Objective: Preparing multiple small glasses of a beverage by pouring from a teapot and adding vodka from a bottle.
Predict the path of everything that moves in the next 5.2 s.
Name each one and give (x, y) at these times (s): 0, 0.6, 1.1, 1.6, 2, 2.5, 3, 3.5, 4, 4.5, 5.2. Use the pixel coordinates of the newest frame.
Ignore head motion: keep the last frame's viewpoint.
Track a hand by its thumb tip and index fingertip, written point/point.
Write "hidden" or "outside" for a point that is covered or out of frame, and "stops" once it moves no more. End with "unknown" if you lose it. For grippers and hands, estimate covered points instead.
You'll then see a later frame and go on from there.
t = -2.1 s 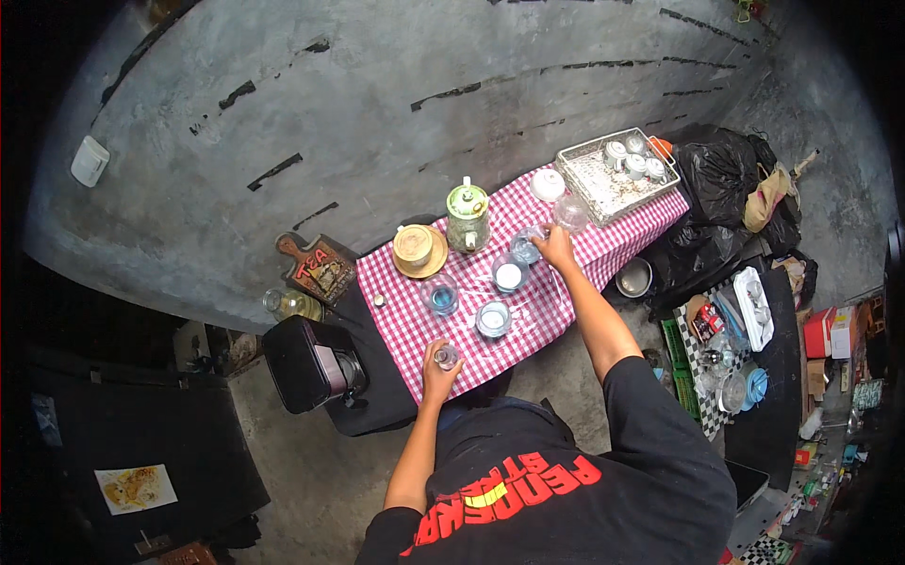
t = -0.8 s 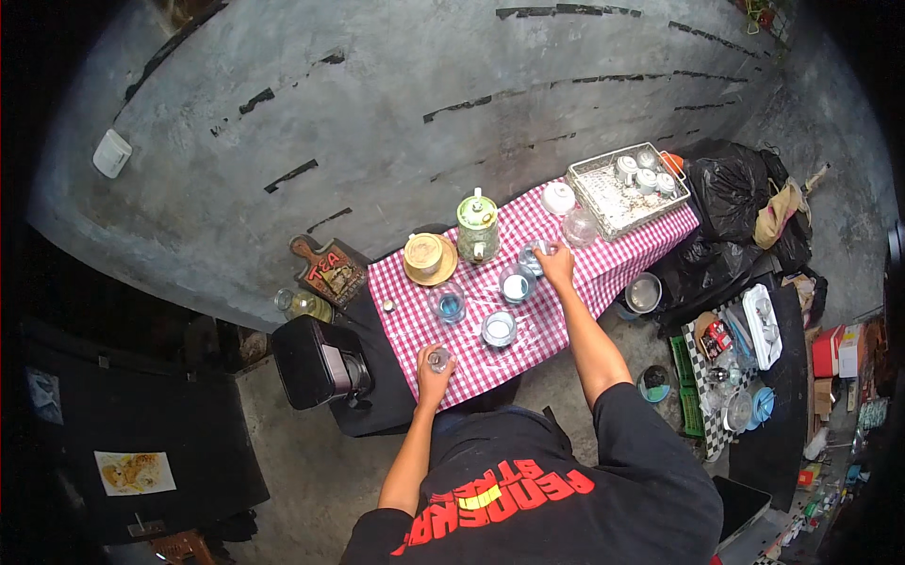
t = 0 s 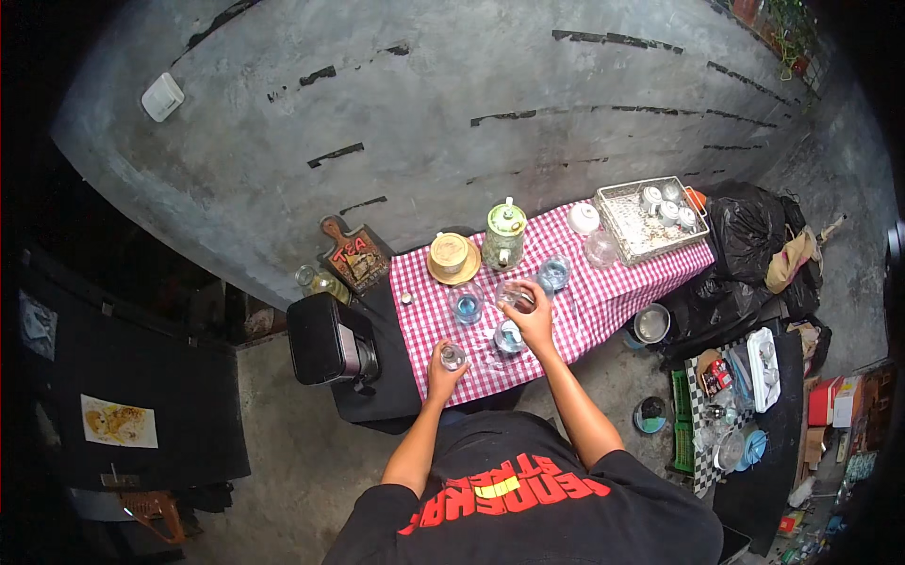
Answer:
clear glass vodka bottle: (452, 357) (436, 333) (429, 293) (425, 296) (417, 293) (416, 290) (415, 290) (415, 291) (418, 290) (415, 291) (428, 311)
small clear measuring glass: (515, 295) (511, 289) (493, 278) (487, 280) (486, 279) (486, 280) (481, 283) (481, 284) (484, 286) (497, 289) (513, 293)
left hand: (469, 363)/(448, 341) (458, 340)/(432, 317) (455, 309)/(441, 249) (441, 317)/(447, 255) (422, 314)/(456, 247) (408, 314)/(443, 256) unknown
right hand: (501, 304)/(515, 282) (495, 301)/(510, 276) (482, 297)/(499, 259) (477, 303)/(491, 258) stops

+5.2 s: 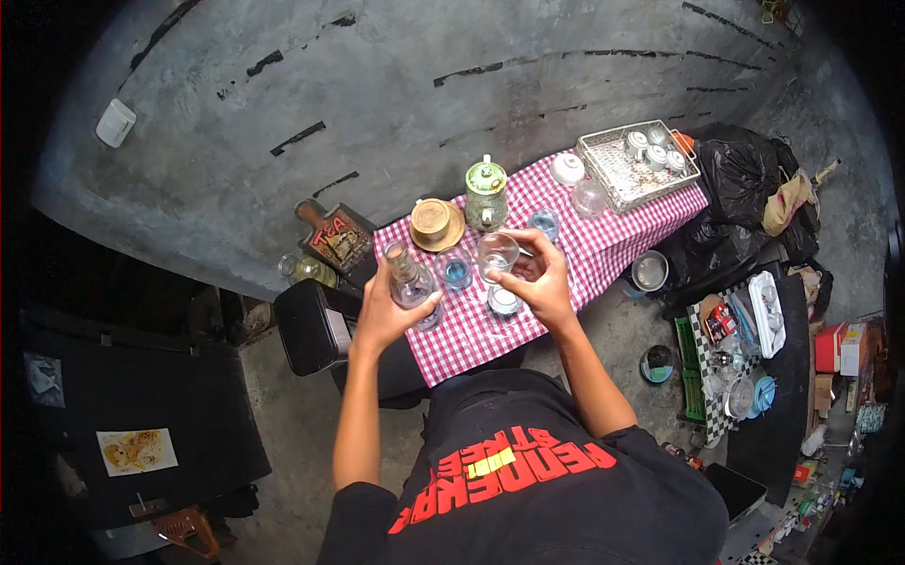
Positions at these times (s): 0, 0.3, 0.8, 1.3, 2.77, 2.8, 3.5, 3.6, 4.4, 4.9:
clear glass vodka bottle: (412, 284) (429, 309) (446, 308) (455, 308) (439, 303) (437, 300) (424, 269) (421, 273) (411, 302) (404, 306)
small clear measuring glass: (498, 254) (535, 253) (544, 249) (543, 236) (545, 233) (547, 234) (488, 239) (480, 244) (478, 269) (472, 280)
left hand: (437, 300)/(411, 256) (451, 313)/(425, 295) (463, 314)/(442, 296) (471, 315)/(451, 292) (457, 314)/(438, 293) (456, 311)/(435, 290) (448, 289)/(424, 223) (445, 292)/(426, 220) (419, 327)/(435, 243) (403, 335)/(435, 250)
right hand: (491, 277)/(501, 234) (529, 270)/(537, 233) (538, 261)/(545, 233) (541, 251)/(542, 226) (532, 243)/(543, 222) (533, 244)/(545, 224) (483, 261)/(493, 219) (476, 268)/(485, 223) (477, 302)/(481, 244) (472, 310)/(477, 255)

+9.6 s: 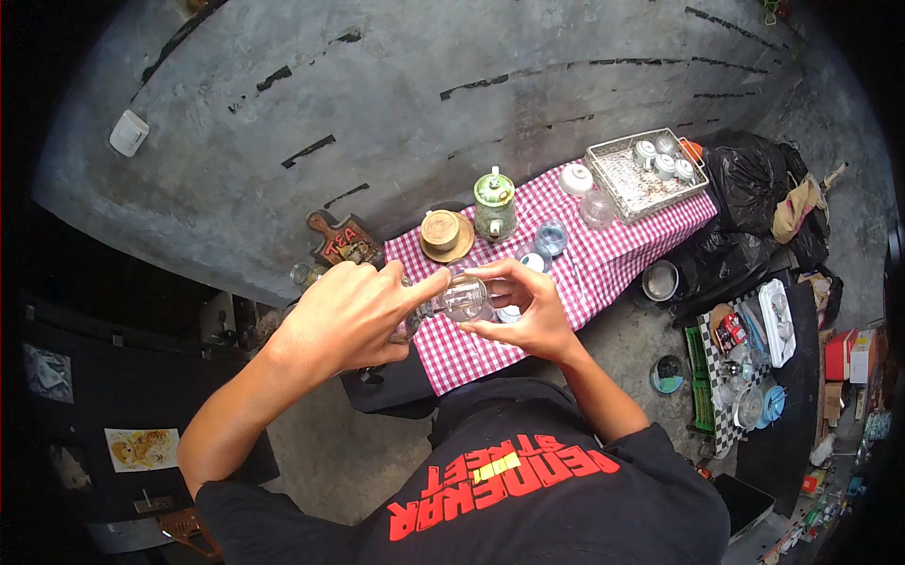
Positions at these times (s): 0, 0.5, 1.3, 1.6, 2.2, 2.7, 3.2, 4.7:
clear glass vodka bottle: (403, 319) (402, 317) (407, 313) (410, 309) (406, 306) (412, 308) (422, 336) (440, 339)
small clear measuring glass: (467, 299) (467, 298) (470, 297) (473, 292) (472, 286) (475, 280) (449, 281) (451, 273)
left hand: (396, 338)/(438, 268) (394, 335)/(438, 265) (399, 335)/(444, 266) (400, 330)/(447, 261) (403, 327)/(443, 253) (433, 333)/(419, 274) (442, 344)/(424, 328) (455, 338)/(439, 324)
right hand: (468, 328)/(470, 276) (467, 326)/(469, 274) (470, 325)/(473, 273) (471, 320)/(476, 269) (472, 315)/(475, 264) (472, 303)/(476, 258) (441, 299)/(445, 266) (445, 286)/(449, 259)

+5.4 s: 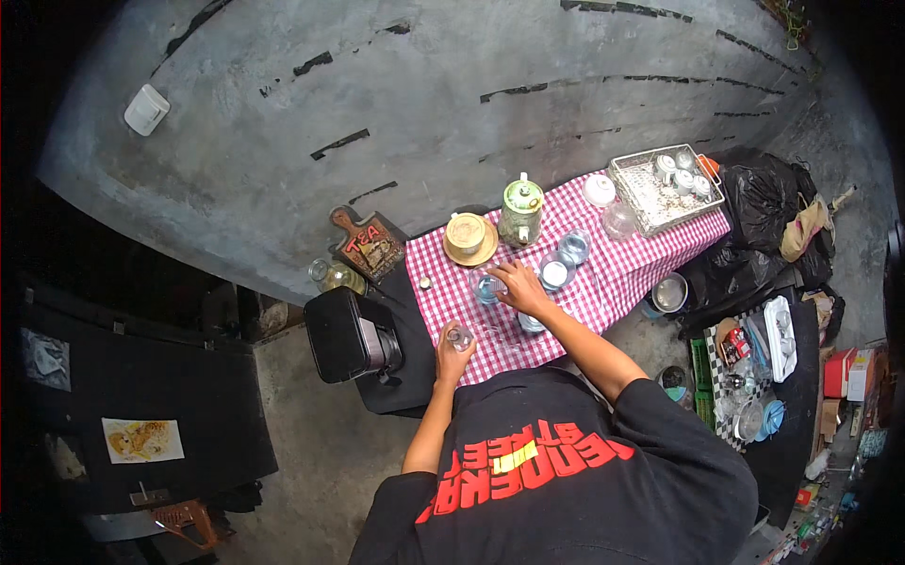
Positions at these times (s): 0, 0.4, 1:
small clear measuring glass: (489, 277) (494, 283) (537, 278)
left hand: (475, 339)/(457, 322) (475, 338)/(458, 321) (475, 355)/(436, 319)
right hand: (498, 293)/(490, 268) (498, 294)/(493, 269) (527, 287)/(537, 259)

